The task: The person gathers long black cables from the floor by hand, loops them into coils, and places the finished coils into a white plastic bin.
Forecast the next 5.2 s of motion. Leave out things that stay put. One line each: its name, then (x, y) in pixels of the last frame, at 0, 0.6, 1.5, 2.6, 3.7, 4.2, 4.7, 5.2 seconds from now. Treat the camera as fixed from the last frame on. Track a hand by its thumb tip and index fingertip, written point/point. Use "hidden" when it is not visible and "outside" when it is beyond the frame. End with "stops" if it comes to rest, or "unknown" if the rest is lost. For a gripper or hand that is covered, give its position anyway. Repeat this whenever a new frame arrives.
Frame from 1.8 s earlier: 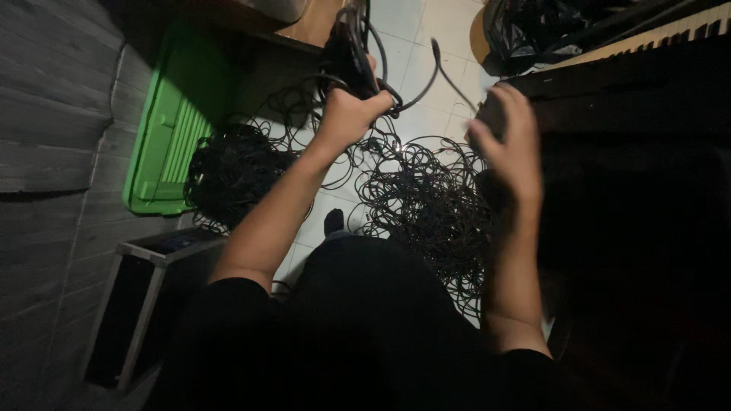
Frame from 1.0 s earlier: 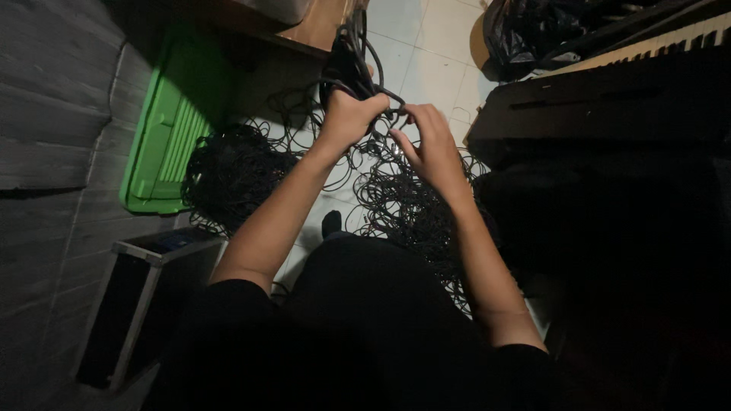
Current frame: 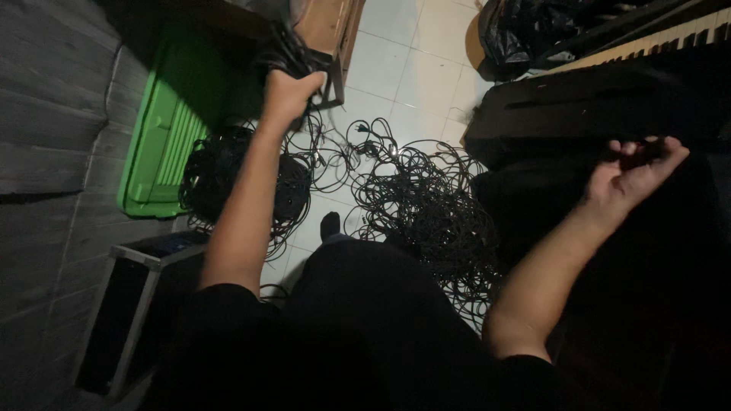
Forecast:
long black cable: (292, 57) (385, 105) (321, 73) (386, 178) (390, 175) (310, 83) (311, 77) (425, 192)
left hand: (323, 76)/(314, 83) (390, 144)/(390, 130) (326, 64)/(317, 59) (358, 198)/(356, 197) (383, 187)/(376, 191) (303, 73)/(305, 80) (348, 98)/(338, 95) (428, 214)/(427, 212)
right hand: (671, 135)/(656, 140) (416, 131)/(426, 87) (384, 192)/(387, 198) (407, 179)/(405, 175) (417, 148)/(416, 152) (365, 164)/(368, 169) (380, 178)/(380, 172) (446, 163)/(448, 164)

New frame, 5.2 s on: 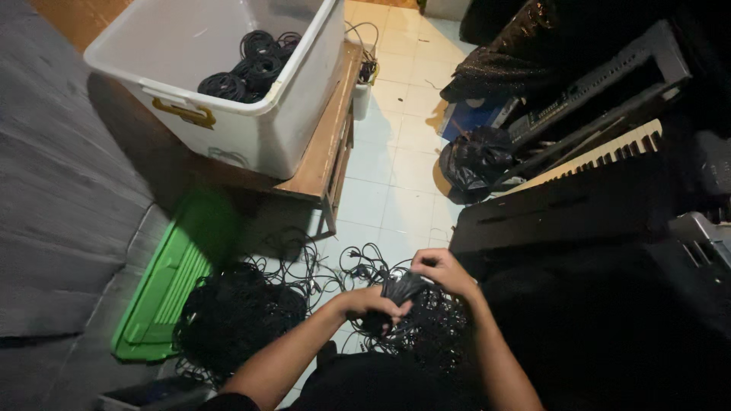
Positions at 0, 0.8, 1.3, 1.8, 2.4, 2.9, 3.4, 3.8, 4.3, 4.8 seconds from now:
long black cable: (396, 295) (377, 256) (352, 252) (280, 203) (379, 310) (369, 255) (284, 207) (367, 254) (374, 243) (322, 193)
left hand: (399, 313)/(400, 313) (374, 247)/(377, 253) (354, 255)/(355, 256) (318, 206)/(307, 208) (391, 312)/(394, 316) (346, 261)/(353, 267) (309, 198)/(306, 202) (389, 263)/(381, 264) (355, 248)/(366, 251) (348, 193)/(342, 192)
right hand: (411, 268)/(414, 270) (409, 307)/(404, 306) (407, 297)/(402, 286) (414, 294)/(411, 280) (481, 235)/(481, 228) (408, 249)/(406, 260) (389, 303)/(390, 304) (408, 254)/(410, 245) (401, 243)/(396, 248) (384, 278)/(379, 274)

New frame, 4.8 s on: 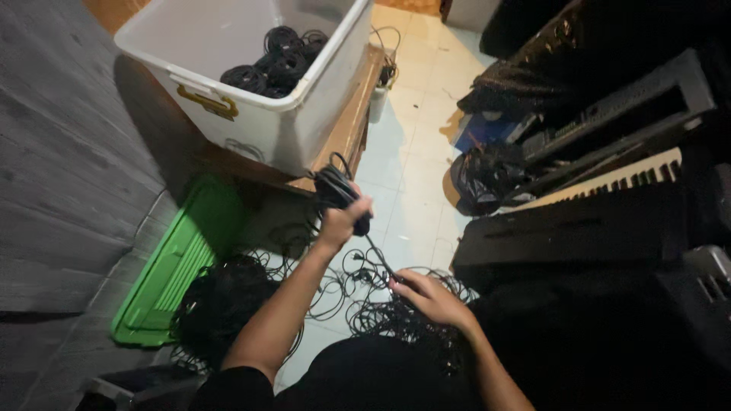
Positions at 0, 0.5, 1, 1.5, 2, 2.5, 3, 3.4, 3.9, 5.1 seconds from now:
long black cable: (340, 196) (416, 278) (420, 287) (387, 252) (329, 194) (320, 195) (384, 272) (393, 258) (344, 209) (413, 279)
left hand: (368, 199)/(361, 197) (419, 302)/(417, 302) (398, 287)/(399, 293) (353, 240)/(362, 248) (356, 198)/(347, 194) (362, 211)/(346, 200) (392, 252)/(402, 276) (383, 269)/(388, 273) (343, 201)/(345, 202) (401, 286)/(403, 290)
right hand: (396, 287)/(390, 282) (422, 281)/(425, 269) (421, 243)/(421, 248) (415, 245)/(404, 258) (400, 275)/(395, 273) (390, 285)/(390, 281) (435, 238)/(434, 234) (415, 243)/(411, 248) (392, 270)/(390, 278) (430, 233)/(429, 239)

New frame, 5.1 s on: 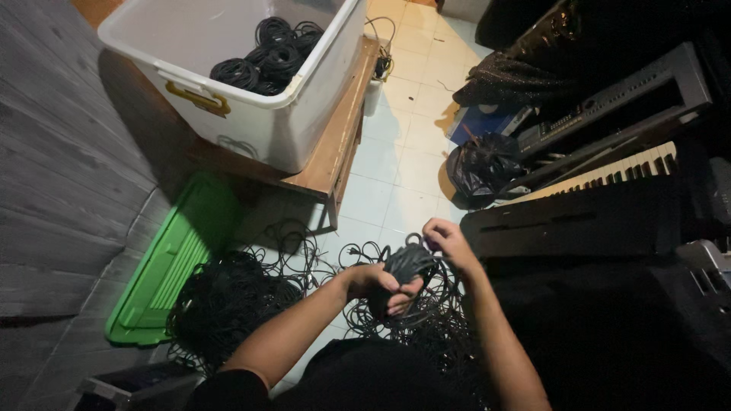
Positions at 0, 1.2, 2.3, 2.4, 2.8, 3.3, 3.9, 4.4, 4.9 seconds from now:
long black cable: (409, 280) (383, 256) (405, 284) (391, 277) (347, 248) (347, 245) (378, 311) (388, 269) (357, 218)
left hand: (397, 289)/(399, 292) (416, 285)/(396, 270) (404, 307)/(411, 308) (387, 293)/(396, 294) (345, 249)/(352, 248) (383, 270)/(371, 260) (372, 342)/(380, 333) (357, 284)/(372, 288) (343, 222)/(356, 225)
right hand: (426, 232)/(425, 238) (434, 314)/(431, 306) (433, 280)/(428, 284) (425, 285)/(420, 291) (397, 315)/(395, 306) (398, 333)/(397, 322) (404, 302)/(414, 297) (425, 266)/(421, 269) (402, 285)/(400, 289)

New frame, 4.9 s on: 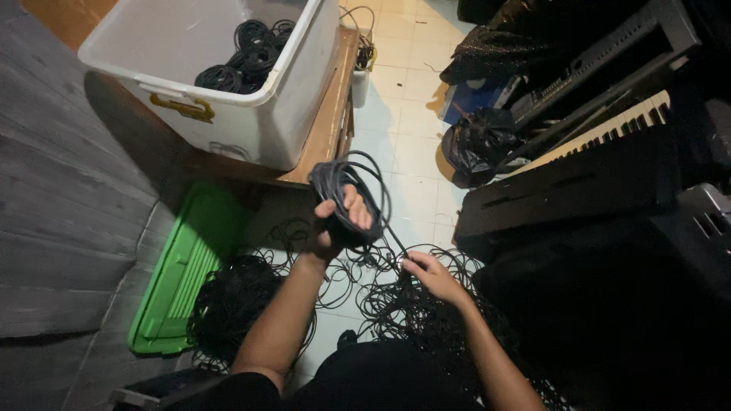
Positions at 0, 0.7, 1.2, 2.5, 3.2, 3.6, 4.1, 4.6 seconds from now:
long black cable: (348, 202) (334, 194) (384, 253) (343, 203) (351, 224) (369, 240) (399, 243) (432, 239)
left hand: (331, 205)/(345, 206) (373, 216)/(356, 210) (400, 274)/(399, 273) (352, 209)/(356, 204) (365, 209)/(372, 223) (376, 223)/(386, 233) (409, 228)/(420, 239) (403, 246)/(397, 238)
right hand: (404, 264)/(403, 269) (406, 275)/(405, 267) (410, 255)/(417, 241) (396, 240)/(388, 241) (386, 250)/(386, 238) (386, 256)/(396, 232) (408, 262)/(422, 229) (442, 244)/(452, 229)

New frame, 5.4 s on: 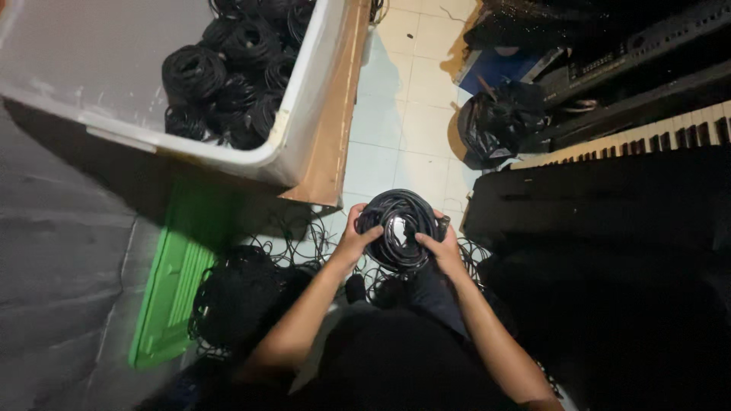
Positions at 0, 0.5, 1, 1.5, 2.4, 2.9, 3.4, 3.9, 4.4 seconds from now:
long black cable: (399, 231) (408, 155) (433, 59) outside (166, 45) (196, 132) (202, 141) (202, 141) hidden
left hand: (382, 229)/(371, 208) (399, 152)/(377, 135) (442, 42)/(405, 39) outside (160, 16)/(134, 35) (219, 130)/(204, 149) (226, 29)/(195, 37) (348, 34)/(336, 55) (482, 127)/(473, 149)
right hand: (418, 235)/(427, 212) (428, 147)/(431, 126) (458, 34)/(450, 15) outside outside (214, 108)/(201, 97) (211, 55)/(211, 67) (298, 32)/(292, 42) (430, 136)/(417, 147)

